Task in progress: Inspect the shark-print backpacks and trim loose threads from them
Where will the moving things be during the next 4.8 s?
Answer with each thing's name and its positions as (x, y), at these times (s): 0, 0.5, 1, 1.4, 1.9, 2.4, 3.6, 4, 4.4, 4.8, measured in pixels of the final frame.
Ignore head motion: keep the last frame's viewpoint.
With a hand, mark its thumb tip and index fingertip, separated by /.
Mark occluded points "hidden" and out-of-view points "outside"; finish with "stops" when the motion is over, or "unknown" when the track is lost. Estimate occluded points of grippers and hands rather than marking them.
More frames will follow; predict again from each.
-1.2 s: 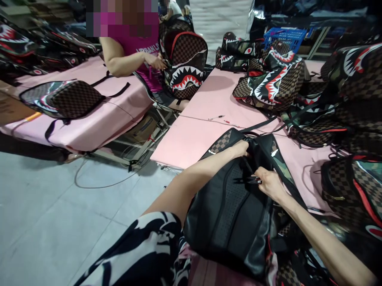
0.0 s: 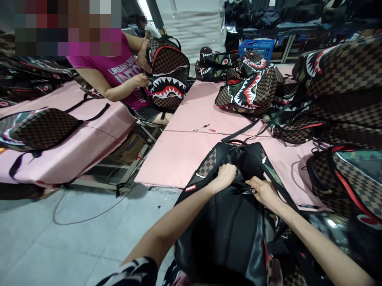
checkered shark-print backpack with black padded back: (226, 213) (225, 210) (225, 211) (224, 213) (221, 210) (220, 209) (218, 215) (217, 213) (217, 212) (220, 210)
left hand: (233, 172)/(235, 174) (232, 171)/(234, 172) (234, 164)/(236, 165) (222, 185)/(223, 186) (218, 225)/(226, 217) (217, 209)/(221, 209) (219, 204)/(221, 205) (219, 204)/(221, 205) (218, 196)/(220, 197) (222, 188)/(227, 185)
right hand: (251, 187)/(244, 180) (243, 171)/(243, 169) (244, 169)/(243, 167) (243, 177)/(243, 175) (241, 203)/(240, 202) (233, 199)/(233, 198) (234, 193)/(234, 191) (231, 195)/(232, 192) (229, 189)/(230, 189) (231, 187)/(232, 186)

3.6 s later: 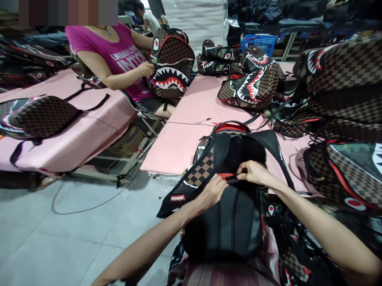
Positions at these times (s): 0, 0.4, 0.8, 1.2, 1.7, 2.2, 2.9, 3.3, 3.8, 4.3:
left hand: (228, 184)/(230, 186) (228, 185)/(229, 187) (226, 179)/(228, 181) (229, 173)/(233, 171) (231, 174)/(235, 174) (228, 172)/(228, 174) (228, 172)/(226, 175) stops
right hand: (240, 177)/(240, 176) (237, 179)/(238, 177) (235, 174)/(236, 175) (236, 172)/(237, 173) (244, 172)/(245, 172) (244, 173)/(245, 173) (236, 173)/(236, 174) stops

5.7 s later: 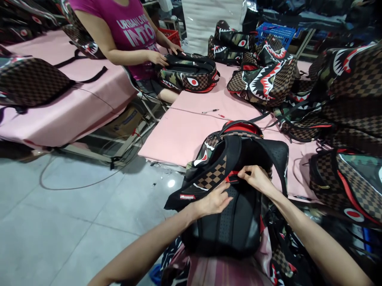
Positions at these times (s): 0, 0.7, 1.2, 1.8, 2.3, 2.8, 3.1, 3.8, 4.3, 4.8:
checkered shark-print backpack with black padded back: (228, 191) (226, 188) (225, 187) (226, 188) (226, 184) (226, 171) (227, 175) (243, 168) (244, 167) (248, 168)
small black thread snips: hidden hidden hidden hidden hidden (279, 219) (270, 224) (283, 212) (256, 218) (230, 224)
left hand: (230, 198)/(224, 200) (229, 195)/(226, 198) (228, 193)/(224, 197) (228, 192)/(224, 197) (228, 188)/(227, 189) (232, 154)/(235, 145) (229, 222)/(234, 201) (273, 197)/(263, 197) (222, 215)/(225, 193) (226, 212)/(229, 197)
right hand: (240, 175)/(240, 178) (237, 177)/(236, 177) (234, 176)/(233, 178) (233, 176)/(233, 177) (238, 166)/(237, 167) (276, 222)/(273, 214) (260, 221)/(261, 216) (278, 214)/(276, 203) (255, 214)/(253, 203) (234, 218)/(230, 217)

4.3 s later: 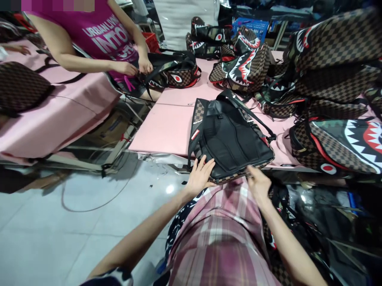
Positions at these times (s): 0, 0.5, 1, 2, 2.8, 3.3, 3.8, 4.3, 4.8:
checkered shark-print backpack with black padded back: (228, 139) (231, 138) (220, 148) (220, 146) (216, 147) (216, 146) (218, 147) stops
small black thread snips: (243, 178) (221, 187) (270, 185) (263, 185) (227, 190) (218, 189) (219, 190) (217, 190) (269, 172)
left hand: (214, 184)/(214, 165) (217, 179)/(218, 166) (196, 192)/(198, 177) (203, 171)/(196, 167) (214, 184)/(211, 188) (214, 184)/(211, 187) (214, 183)/(211, 188) (215, 184)/(212, 188) (258, 196)/(259, 201)
right hand: (243, 177)/(241, 169) (224, 181)/(221, 182) (264, 184)/(262, 185) (254, 183)/(251, 182) (227, 191)/(227, 187) (222, 191)/(222, 190) (223, 191)/(224, 190) (221, 190)/(223, 191) (263, 174)/(262, 172)

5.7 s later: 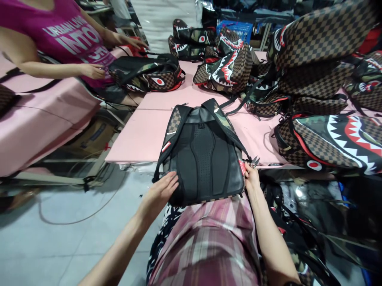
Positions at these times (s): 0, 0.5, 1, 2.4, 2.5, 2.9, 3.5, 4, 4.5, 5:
checkered shark-print backpack with black padded back: (203, 155) (206, 178) (207, 175) (195, 171) (195, 171) (192, 172) (196, 174) (199, 173) (206, 172) (199, 172)
small black thread snips: (254, 163) (261, 179) (261, 179) (190, 175) (184, 176) (174, 174) (192, 177) (216, 165) (218, 168) (244, 161)
left hand: (173, 177)/(176, 171) (191, 219)/(196, 209) (176, 203)/(178, 207) (164, 181)/(169, 181) (159, 179)/(165, 179) (151, 176)/(160, 173) (149, 188)/(154, 189) (165, 208)/(169, 196) (156, 194)/(159, 200) (159, 189)/(163, 193)
right hand: (244, 161)/(247, 168) (252, 175)/(257, 180) (251, 178)/(255, 181) (188, 177)/(192, 172) (184, 177)/(186, 173) (174, 173)/(177, 175) (193, 179)/(195, 175) (207, 169)/(208, 167) (208, 171)/(210, 169) (234, 164)/(232, 164)

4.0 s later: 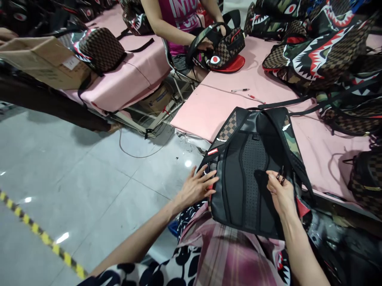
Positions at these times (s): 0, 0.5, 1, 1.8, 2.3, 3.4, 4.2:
checkered shark-print backpack with black padded back: (254, 173) (255, 173) (257, 173) (257, 180) (259, 176) (261, 172) (261, 177)
small black thread snips: (281, 176) (280, 179) (323, 189) (318, 206) (338, 159) (321, 157) hidden
left hand: (216, 191)/(220, 181) (207, 173)/(207, 179) (215, 172)/(215, 176) (228, 176)/(227, 171) (217, 132)/(210, 121) (245, 128)/(239, 116) unknown
right hand: (269, 175)/(267, 172) (268, 178)/(267, 175) (307, 185)/(299, 182) (316, 201)/(308, 195) (319, 159)/(322, 152) (315, 152)/(301, 156) (296, 190)/(290, 182)

